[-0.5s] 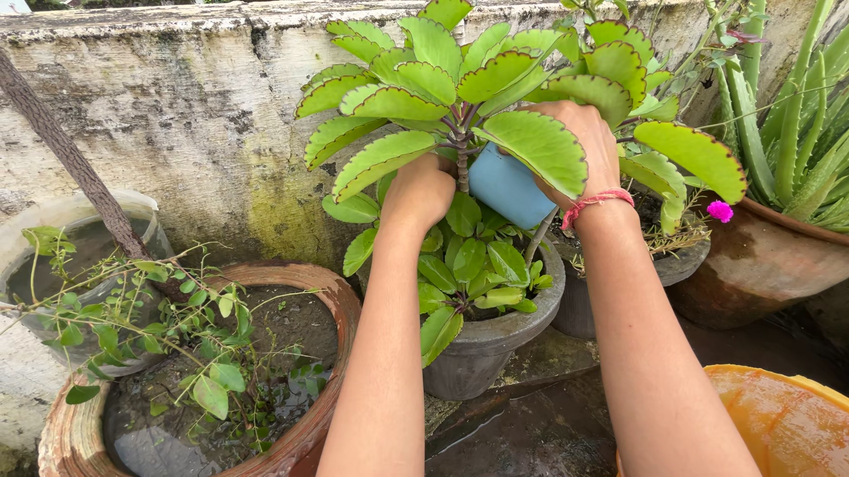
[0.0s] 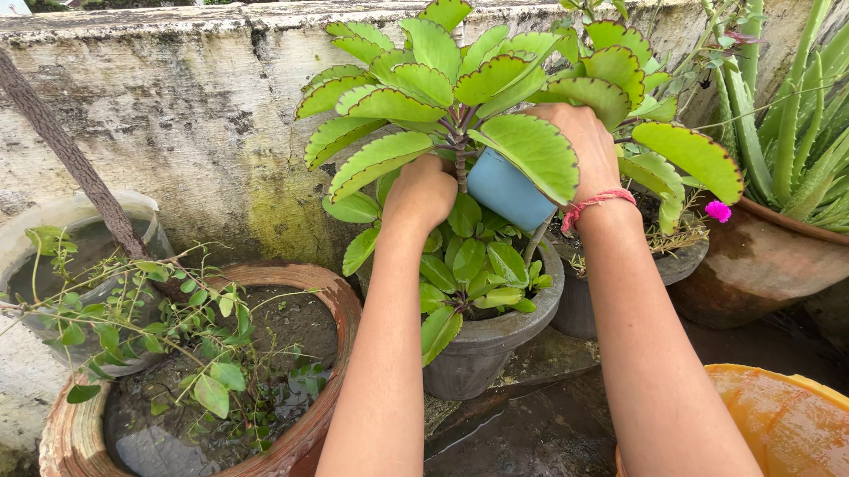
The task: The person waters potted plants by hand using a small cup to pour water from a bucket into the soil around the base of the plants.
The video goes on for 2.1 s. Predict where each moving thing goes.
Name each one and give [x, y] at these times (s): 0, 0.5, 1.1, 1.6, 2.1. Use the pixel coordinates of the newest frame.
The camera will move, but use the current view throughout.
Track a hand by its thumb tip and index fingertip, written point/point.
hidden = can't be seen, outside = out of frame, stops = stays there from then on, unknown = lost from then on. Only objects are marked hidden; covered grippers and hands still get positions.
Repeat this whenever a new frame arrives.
right hand: [512, 136]/[524, 134] [508, 134]/[513, 121] [511, 129]/[507, 113] [514, 131]/[509, 116] [513, 135]/[512, 122]

